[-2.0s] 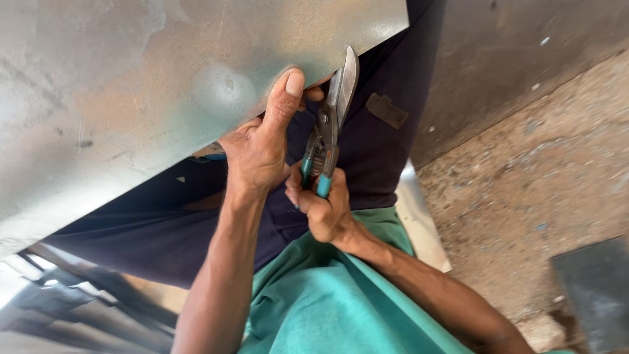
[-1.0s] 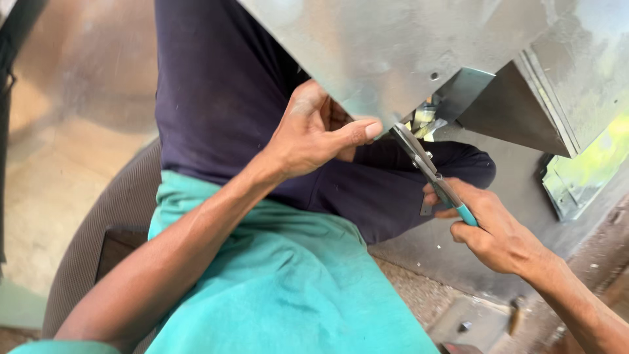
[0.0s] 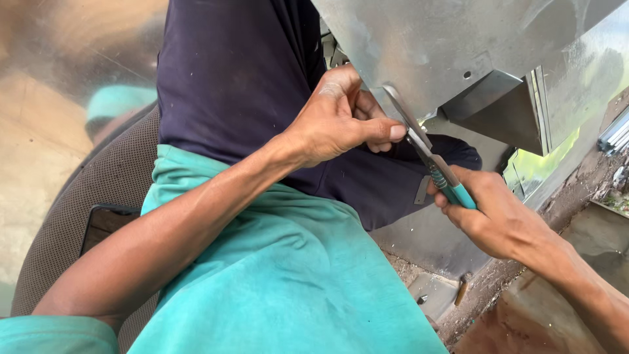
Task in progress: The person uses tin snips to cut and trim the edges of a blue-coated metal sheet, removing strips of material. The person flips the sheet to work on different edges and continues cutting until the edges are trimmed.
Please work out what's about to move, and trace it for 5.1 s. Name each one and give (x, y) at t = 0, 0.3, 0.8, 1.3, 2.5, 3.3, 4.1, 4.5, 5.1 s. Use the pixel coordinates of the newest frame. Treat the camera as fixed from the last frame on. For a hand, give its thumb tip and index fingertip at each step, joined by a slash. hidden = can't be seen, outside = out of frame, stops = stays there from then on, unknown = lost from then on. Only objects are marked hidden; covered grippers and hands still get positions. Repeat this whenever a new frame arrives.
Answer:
large galvanized metal sheet: (452, 34) (441, 36) outside outside outside (518, 1) (592, 104) (559, 95) (489, 19)
teal-handled tin snips: (430, 157) (421, 178) (383, 229) (383, 229) (383, 229) (387, 230) (484, 211) (480, 205) (445, 199)
narrow metal offcut strip: hidden (380, 117) (338, 123) hidden (296, 113) stops
wider metal offcut strip: (480, 95) (479, 105) (482, 108) (486, 120) hidden hidden hidden hidden hidden
left hand: (407, 136)/(400, 110) (397, 128)/(386, 123) (361, 134)/(369, 116) (355, 132)/(347, 120) (246, 48)/(256, 60) (510, 144)/(493, 140) (566, 182)/(543, 185) (542, 170)/(525, 171) (486, 67)/(472, 65)
right hand: (445, 211)/(447, 206) (429, 223)/(428, 219) (425, 200)/(446, 173) (497, 137)/(501, 130) (576, 185)/(575, 181) (383, 263)/(382, 256) (454, 232)/(452, 215) (448, 234)/(440, 228) (416, 229)/(407, 223)

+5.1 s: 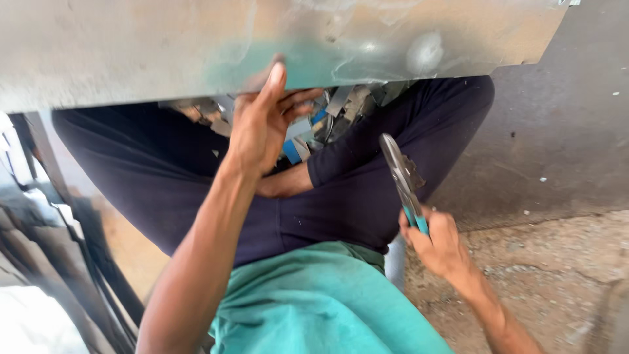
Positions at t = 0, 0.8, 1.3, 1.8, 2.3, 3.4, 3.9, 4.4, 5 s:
large galvanized metal sheet: (246, 39) (248, 59) (241, 48) (225, 57) (183, 58) (94, 103) (101, 121) (75, 130) (112, 135)
teal-handled tin snips: (405, 189) (378, 135) (379, 139) (345, 144) (371, 145) (317, 182) (276, 150) (277, 131) (280, 150)
left hand: (275, 82)/(292, 69) (290, 97)/(313, 100) (318, 90)/(326, 81) (357, 91)/(355, 82) (320, 88)/(317, 86) (109, 144)/(121, 133) (136, 147)/(167, 130) (159, 139)/(168, 126) (251, 118)/(244, 104)
right hand: (411, 230)/(401, 226) (412, 180)/(401, 172) (382, 204)/(366, 187) (296, 194)/(300, 208) (374, 208)/(369, 196) (351, 222)/(338, 207) (325, 181)/(309, 165) (323, 167)/(317, 165) (252, 218)/(256, 220)

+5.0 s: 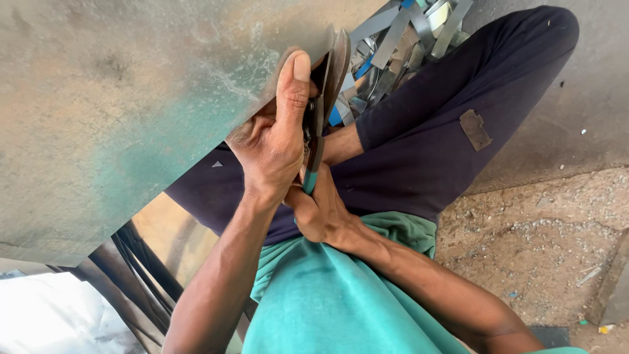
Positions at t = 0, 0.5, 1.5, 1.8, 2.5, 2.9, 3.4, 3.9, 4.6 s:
large galvanized metal sheet: (128, 88) (131, 63) (181, 1) (181, 1) outside (88, 64) (130, 58) (141, 57) (178, 56)
teal-handled tin snips: (320, 118) (376, 107) (395, 221) stops
small dark metal marking gauge: hidden hidden hidden hidden hidden hidden (413, 114) (417, 96) (425, 64)
left hand: (299, 77)/(290, 58) (277, 56)/(269, 58) (30, 137)/outside outside outside (151, 234)/(142, 226) (301, 154)/(313, 155) (300, 145)/(305, 130) (304, 140)/(315, 147)
right hand: (284, 194)/(287, 196) (409, 165)/(418, 153) (250, 138)/(241, 116) (269, 114)/(257, 95) (354, 175)/(354, 186) (411, 112)/(407, 107) (432, 137)/(440, 119) (391, 155)/(375, 158) (417, 53)/(433, 22)

